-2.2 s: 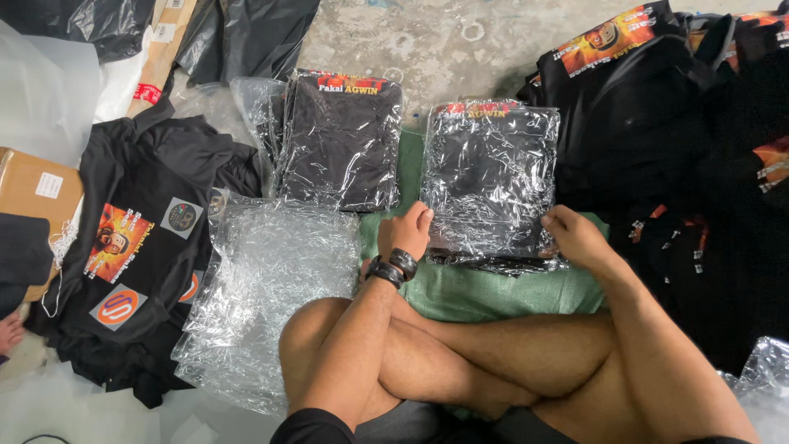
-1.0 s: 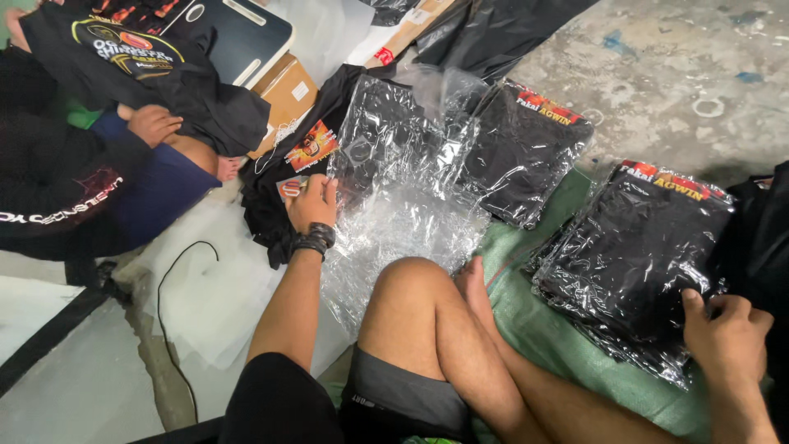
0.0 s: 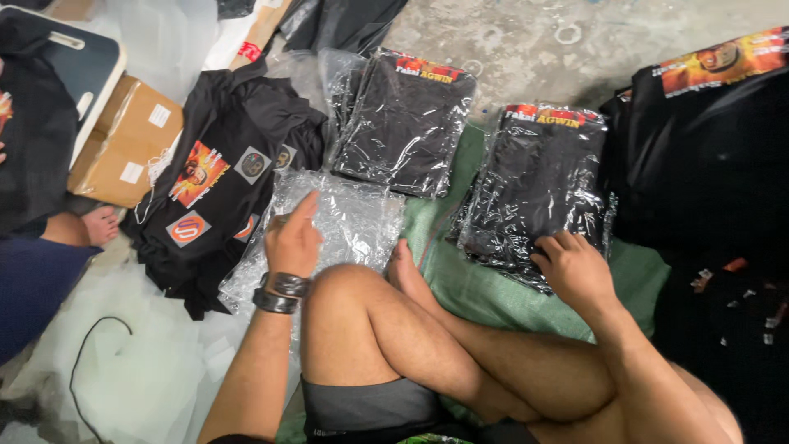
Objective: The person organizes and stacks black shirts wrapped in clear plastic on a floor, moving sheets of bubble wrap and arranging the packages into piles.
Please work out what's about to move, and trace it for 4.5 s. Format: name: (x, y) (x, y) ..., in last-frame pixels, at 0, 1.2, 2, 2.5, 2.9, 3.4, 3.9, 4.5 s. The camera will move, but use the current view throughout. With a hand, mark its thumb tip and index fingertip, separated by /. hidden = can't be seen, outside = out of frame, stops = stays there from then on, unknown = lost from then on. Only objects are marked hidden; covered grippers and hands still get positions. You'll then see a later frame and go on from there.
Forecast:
clear plastic bag: (542, 185) (545, 193) (544, 195) (547, 192) (547, 194) (545, 191) (546, 189) (541, 225)
black printed shirt: (542, 185) (544, 192) (543, 195) (545, 191) (545, 193) (542, 189) (542, 186) (536, 257)
left hand: (309, 216)/(315, 193) (500, 248)/(495, 248) (506, 277)/(485, 289) (490, 267)/(484, 263) (487, 270)/(481, 263) (497, 260)/(500, 248) (512, 236)/(505, 240) (506, 229)/(508, 203)
right hand: (536, 258)/(540, 244) (559, 266)/(566, 262) (548, 286)/(556, 295) (564, 279)/(584, 271) (579, 294)/(594, 294) (544, 287)/(544, 274) (540, 261)/(535, 220) (533, 316)/(516, 301)

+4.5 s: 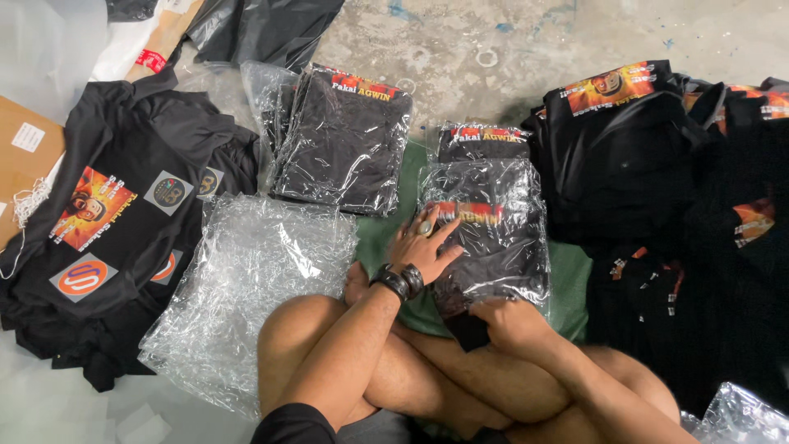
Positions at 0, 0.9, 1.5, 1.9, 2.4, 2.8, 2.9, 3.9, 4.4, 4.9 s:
clear plastic bag: (485, 234) (485, 211) (483, 203) (484, 202) (482, 204) (485, 205) (483, 211) (270, 170) (246, 258) (279, 265)
black printed shirt: (487, 265) (621, 128) stops
left hand: (461, 243)/(458, 217) (470, 257)/(461, 245) (445, 280)/(468, 228) (444, 286)/(457, 264) (453, 265)/(437, 270) (443, 243)/(429, 252) (440, 236)/(428, 244) (197, 231)/(186, 242) (142, 289)/(110, 297) (230, 301)/(182, 295)
right hand: (490, 322)/(473, 310) (638, 222)/(643, 211) (529, 281)/(528, 274) (524, 285)/(527, 277) (533, 296)/(537, 291) (544, 256)/(540, 269) (541, 251)/(538, 262) (532, 237)/(540, 251) stops

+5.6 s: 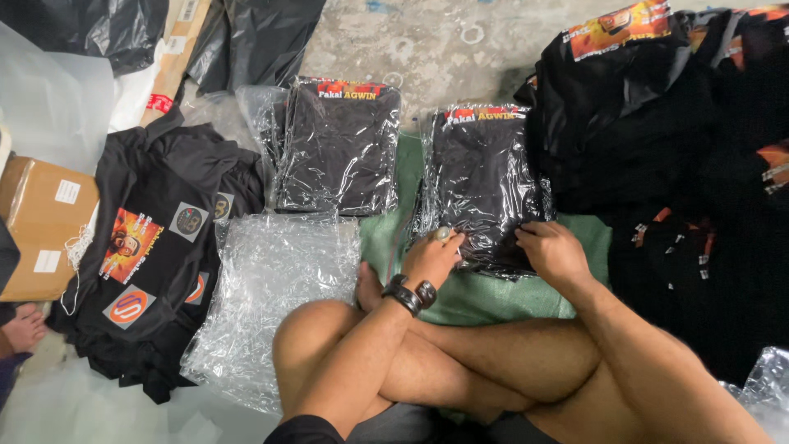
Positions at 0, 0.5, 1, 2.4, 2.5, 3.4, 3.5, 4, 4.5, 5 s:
clear plastic bag: (483, 185) (484, 184) (482, 186) (479, 183) (479, 182) (482, 228) (476, 209) (480, 216) (472, 184) (476, 180)
black printed shirt: (483, 185) (485, 184) (482, 186) (482, 184) (483, 183) (529, 354) (527, 309) (618, 88) stops
left hand: (459, 259)/(462, 236) (452, 246)/(450, 241) (452, 255)/(453, 256) (470, 262)/(474, 248) (471, 262)/(474, 244) (456, 238)/(452, 204) (448, 236)/(450, 201) (476, 268)/(475, 234) (459, 244)/(451, 227) (451, 254)/(448, 243)
right hand: (519, 241)/(516, 236) (518, 239)/(520, 235) (516, 257)/(525, 255) (489, 266)/(478, 229) (490, 266)/(476, 230) (553, 328)/(513, 326) (604, 250)/(573, 245) (651, 183)/(673, 163) (498, 287)/(505, 224) (534, 245)/(533, 238)

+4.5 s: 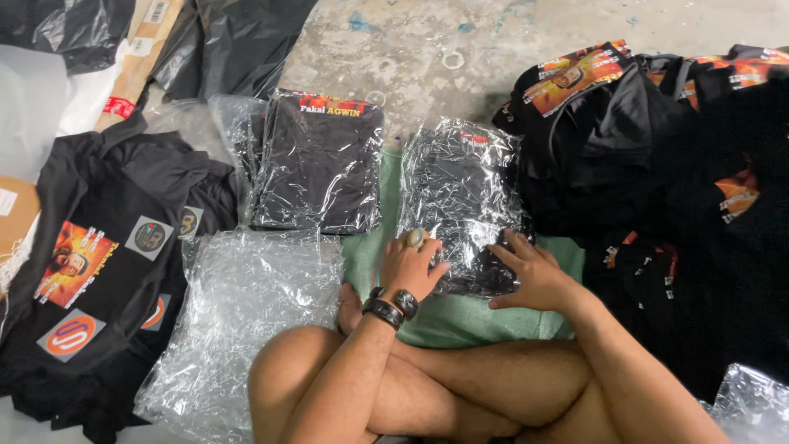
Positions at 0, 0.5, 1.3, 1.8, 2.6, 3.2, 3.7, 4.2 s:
clear plastic bag: (462, 207) (467, 204) (453, 211) (208, 239) (268, 302) (236, 308) stops
left hand: (447, 266)/(438, 249) (441, 276)/(437, 266) (401, 242)/(387, 244) (119, 306)/(106, 302) (244, 358)/(170, 337) (447, 266)/(453, 239) (440, 269)/(443, 261) (437, 265)/(433, 259)
right hand: (487, 310)/(492, 246) (519, 267)/(517, 261) (506, 236)/(527, 241) (516, 226)/(525, 230) (502, 253)/(511, 251) (500, 278)/(505, 276) (496, 280)/(503, 285) (514, 287)/(514, 290)

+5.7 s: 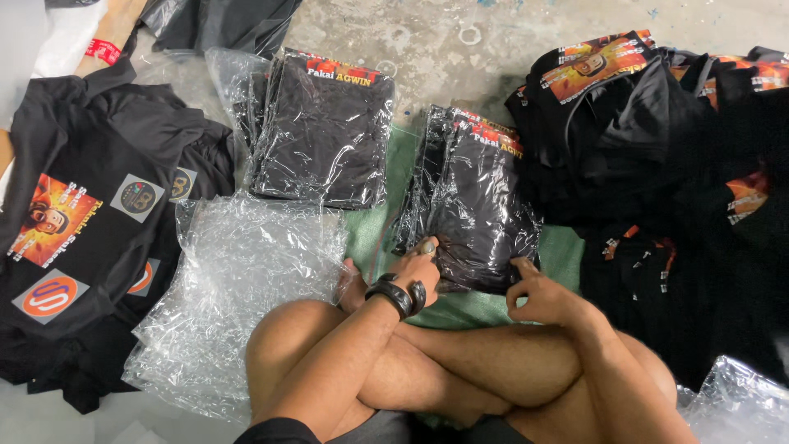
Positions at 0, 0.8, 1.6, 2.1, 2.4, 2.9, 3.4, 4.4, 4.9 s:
clear plastic bag: (478, 203) (482, 197) (496, 201) (476, 251) (473, 251) (464, 239) (459, 211) (484, 192) (485, 199)
black printed shirt: (478, 203) (482, 198) (494, 203) (467, 260) (520, 206) (622, 102) (605, 120) stops
left hand: (439, 290)/(434, 291) (462, 265)/(455, 253) (480, 246)/(468, 257) (471, 239)/(465, 201) (461, 246)/(454, 204) (467, 255)/(466, 228) (459, 230)/(446, 216) (435, 231)/(429, 236) (409, 220)/(400, 223)
right hand: (508, 311)/(511, 310) (480, 281)/(482, 273) (475, 276)/(475, 238) (465, 308)/(462, 300) unknown

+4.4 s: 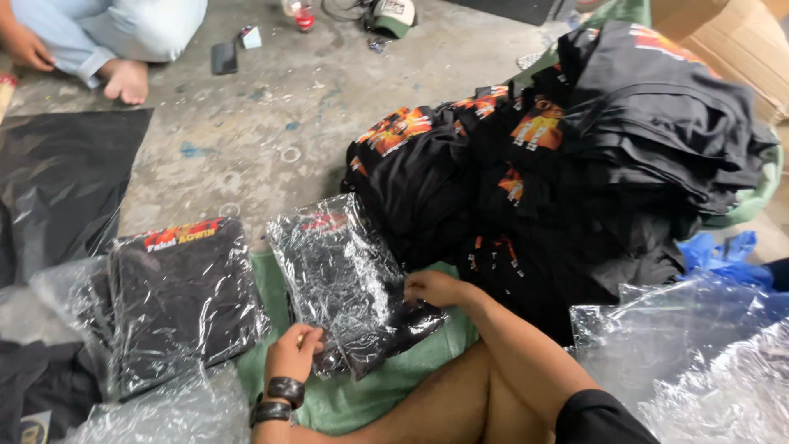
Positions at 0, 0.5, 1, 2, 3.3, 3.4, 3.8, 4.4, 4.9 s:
clear plastic bag: (339, 281) (335, 290) outside outside (198, 439) stops
black shirt in clear plastic: hidden hidden (362, 292) (362, 292) (354, 291) (354, 288) (354, 290) (342, 280) (342, 283)
left hand: (322, 333)/(320, 340) (295, 336)/(290, 342) outside outside unknown
right hand: (406, 295)/(410, 299) (393, 295)/(410, 276) (387, 290)/(401, 281) (391, 293)/(400, 279) (391, 342)/(385, 315) (385, 342)/(370, 310) (386, 341)/(366, 319) (386, 334)/(379, 314) (392, 329)/(392, 323)

